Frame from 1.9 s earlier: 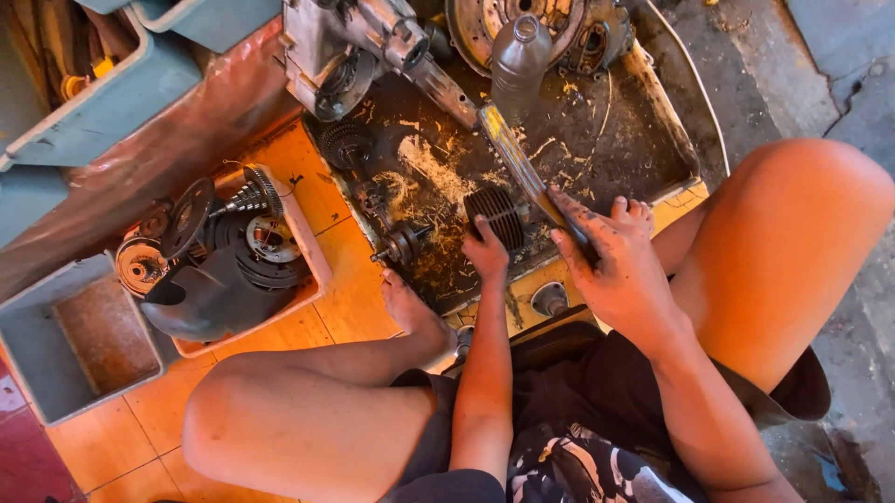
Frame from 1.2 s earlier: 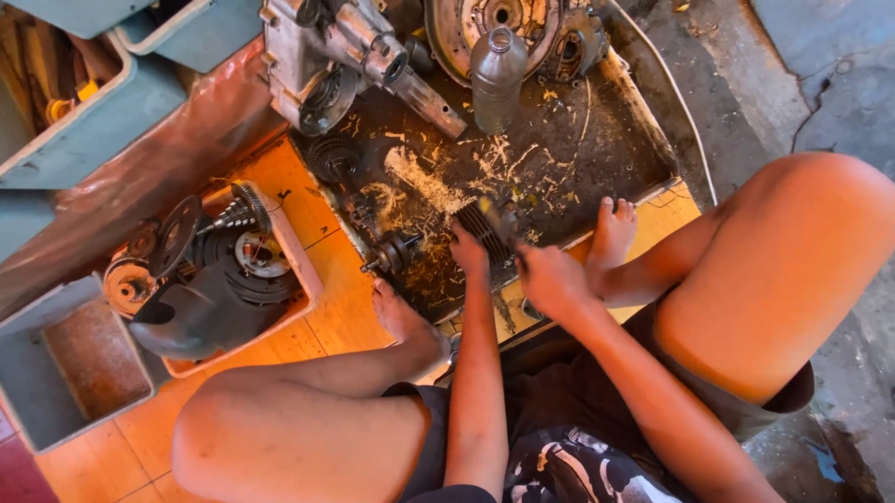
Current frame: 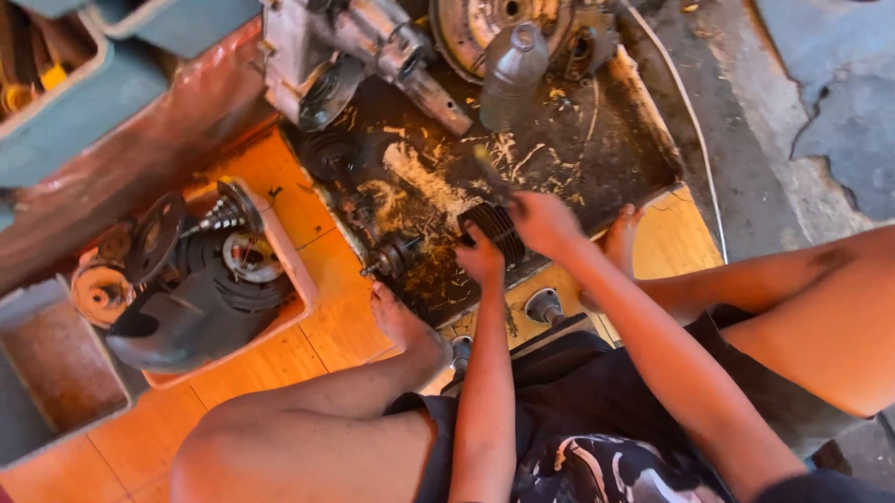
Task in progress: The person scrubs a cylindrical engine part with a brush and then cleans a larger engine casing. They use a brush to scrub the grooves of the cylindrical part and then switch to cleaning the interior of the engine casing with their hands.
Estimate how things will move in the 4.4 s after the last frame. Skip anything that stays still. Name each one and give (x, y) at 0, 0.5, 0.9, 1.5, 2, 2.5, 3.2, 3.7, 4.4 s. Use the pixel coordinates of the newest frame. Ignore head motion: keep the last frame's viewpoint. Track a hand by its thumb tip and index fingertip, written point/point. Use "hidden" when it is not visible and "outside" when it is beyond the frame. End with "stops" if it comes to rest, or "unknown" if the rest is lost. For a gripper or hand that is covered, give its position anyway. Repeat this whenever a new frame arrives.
wire brush with yellow tip: (503, 187) (482, 200) (500, 223) (513, 234) (511, 231) (485, 215) (504, 233) (481, 211) (517, 227)
left hand: (469, 221)/(479, 243) (464, 228)/(478, 242) (467, 232)/(482, 242) (471, 229)/(482, 240) (466, 233)/(478, 241) (479, 237)/(468, 236) (490, 241)/(481, 243) (468, 237)/(479, 237) (471, 234)/(481, 241)
right hand: (512, 206)/(509, 217) (489, 211)/(493, 218) (512, 249)/(518, 251) (523, 264)/(519, 255) (520, 248)/(529, 249) (508, 234)/(508, 234) (527, 266)/(531, 269) (496, 222)/(501, 224) (539, 262)/(544, 266)

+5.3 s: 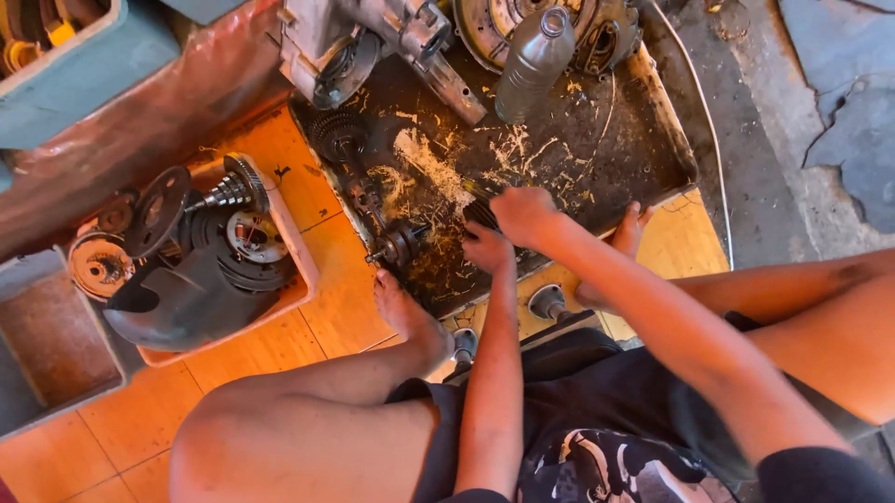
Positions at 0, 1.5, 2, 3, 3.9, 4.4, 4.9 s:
wire brush with yellow tip: (487, 198) (573, 215) (495, 196) (500, 229) (492, 223) (502, 228) (506, 232)
black finned engine cylinder: (488, 222) (497, 223) (468, 217) (458, 221) (459, 224) (466, 219) (468, 218)
left hand: (469, 223)/(489, 233) (479, 212)/(491, 238) (439, 199)/(459, 218) (422, 203)/(429, 225) (422, 212)/(434, 230) (432, 209)/(443, 228) (431, 203)/(454, 223)
right hand: (511, 216)/(518, 226) (588, 244)/(583, 240) (515, 234)/(506, 220) (524, 265)/(508, 231) (501, 253)/(494, 253) (525, 268)/(512, 238) (529, 274)/(521, 259)

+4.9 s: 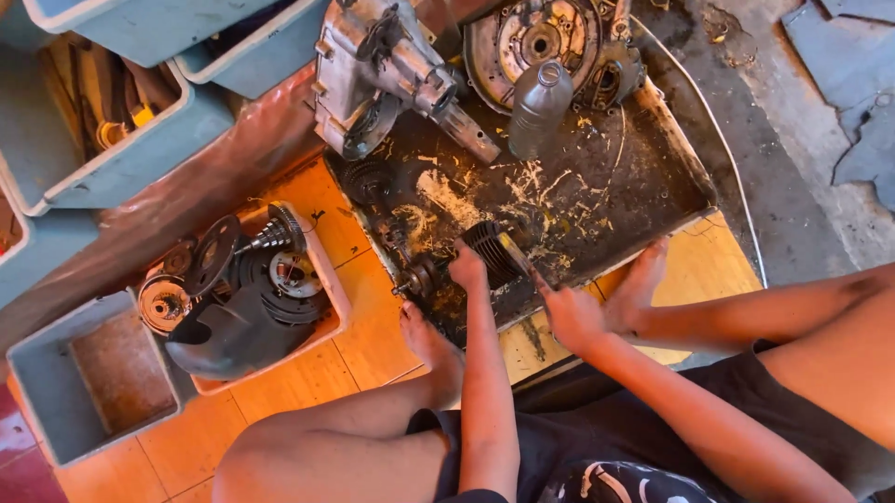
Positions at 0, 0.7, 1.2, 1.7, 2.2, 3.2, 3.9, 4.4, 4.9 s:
wire brush with yellow tip: (526, 265) (544, 255) (535, 276) (537, 269) (535, 282) (497, 261) (524, 264) (507, 258) (506, 263)
black finned engine cylinder: (491, 253) (502, 260) (500, 265) (501, 266) (500, 270) (493, 292) (504, 282) stops
left hand: (454, 241)/(477, 258) (464, 279)/(482, 285) (482, 253)/(458, 294) (484, 278)/(463, 276) (472, 270)/(453, 271) (466, 287)/(464, 284) (478, 291)/(457, 290) stops
right hand: (551, 306)/(542, 291) (545, 266)/(539, 266) (535, 283)/(530, 287) (544, 283)/(537, 291) (537, 292)/(534, 288) (516, 271)/(506, 272) (550, 285)/(543, 277) (535, 280)/(509, 261) (530, 286)/(514, 270)

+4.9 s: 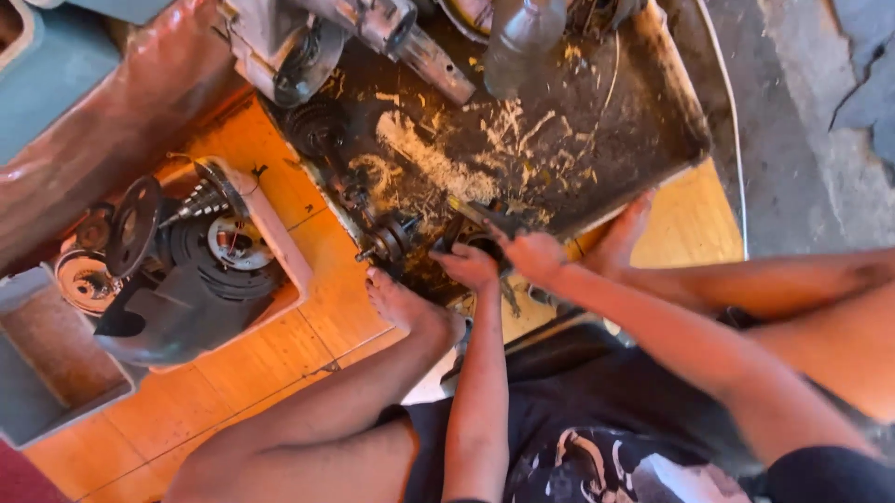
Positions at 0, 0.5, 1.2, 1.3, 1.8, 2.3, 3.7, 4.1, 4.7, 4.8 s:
wire brush with yellow tip: (485, 224) (510, 213) (526, 239) (519, 233) (492, 230) (498, 232) (511, 226) (579, 238) (646, 300) (642, 295)
left hand: (455, 252)/(432, 250) (455, 249)/(434, 246) (450, 249)/(428, 249) (450, 249)/(427, 249) (450, 249)/(431, 247) (445, 242)/(436, 242) (455, 245)/(442, 223) (467, 250)/(444, 219) (506, 259)/(490, 266) (504, 252)/(489, 266)
right hand: (511, 249)/(494, 231) (539, 244)/(536, 241) (551, 270)/(558, 270) (537, 260)/(538, 258) (510, 254)/(495, 239) (517, 261)/(499, 235) (522, 259)/(513, 246) (576, 274)/(580, 274) (652, 326)/(619, 301) (658, 318)/(627, 287)

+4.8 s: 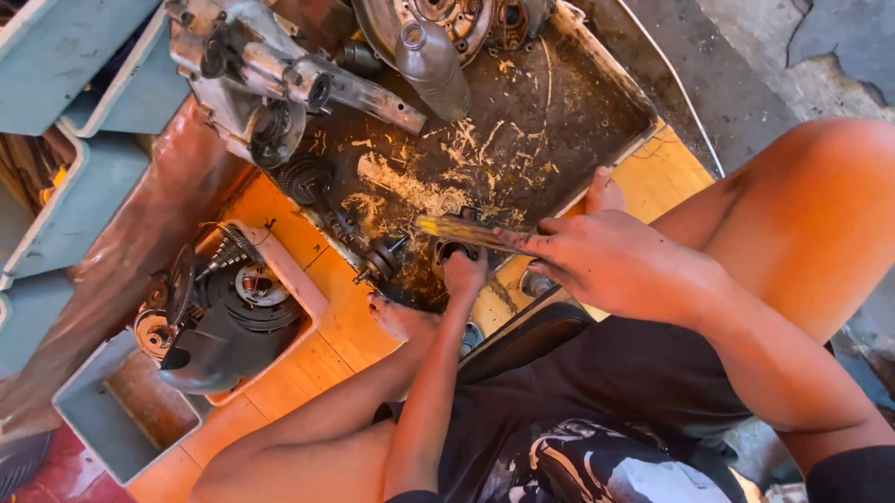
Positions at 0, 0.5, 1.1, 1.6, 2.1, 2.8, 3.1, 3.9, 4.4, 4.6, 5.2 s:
wire brush with yellow tip: (485, 236) (516, 202) (524, 196) (504, 179) (424, 186) (322, 207) (383, 194) (436, 231) stops
black finned engine cylinder: (460, 246) (455, 245) (373, 180) (359, 177) (360, 190) stops
clear plastic bottle: (432, 68) (432, 68) (432, 68) (432, 68) (432, 68) (432, 68) (432, 68) (429, 86) (450, 76) (470, 60) (579, 69)
left hand: (489, 253)/(481, 268) (444, 238)/(450, 249) (368, 169)/(369, 186) (359, 176)/(373, 191) (426, 201)/(428, 207) (300, 202)/(300, 203) (369, 207)/(366, 218) (320, 255)/(293, 235) (316, 237)/(283, 218) (326, 234)/(291, 213) (353, 223)/(317, 199)
right hand: (541, 263)/(526, 245) (559, 233)/(522, 197) (558, 228)/(535, 197) (522, 209)/(527, 204) (443, 251)/(424, 177) (343, 279)/(299, 201) (379, 248)/(378, 188) (406, 128)/(409, 56) (451, 76)/(442, 47) (487, 45)/(489, 25) (609, 50)/(603, 31)

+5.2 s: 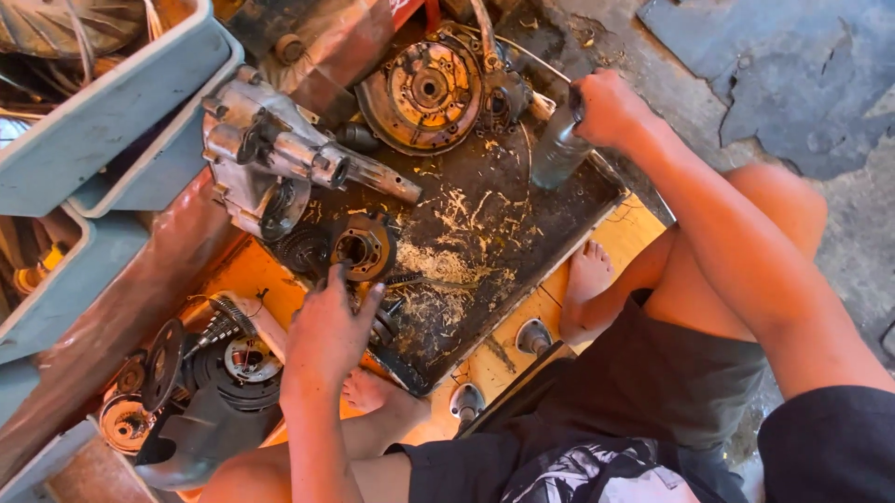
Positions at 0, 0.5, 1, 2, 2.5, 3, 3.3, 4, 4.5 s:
silver engine casing: (280, 154) (280, 154) (280, 154) (295, 163) (394, 192) (444, 251) (457, 269) (467, 280) (466, 282)
left hand: (381, 286)/(339, 263) (370, 292)/(325, 270) (333, 288)/(297, 275) (286, 140)/(256, 135) (458, 226)/(407, 188) (537, 318)/(506, 292) (544, 342)/(530, 319) (554, 346)/(545, 331) (555, 348)/(544, 335)
right hand: (587, 129)/(581, 114) (585, 120)/(587, 101) (375, 188)/(396, 113) (308, 121)/(351, 121) (452, 128)/(431, 155) (513, 200)/(484, 214) (520, 219)/(493, 232) (545, 253)/(547, 249) (516, 281)/(531, 245)

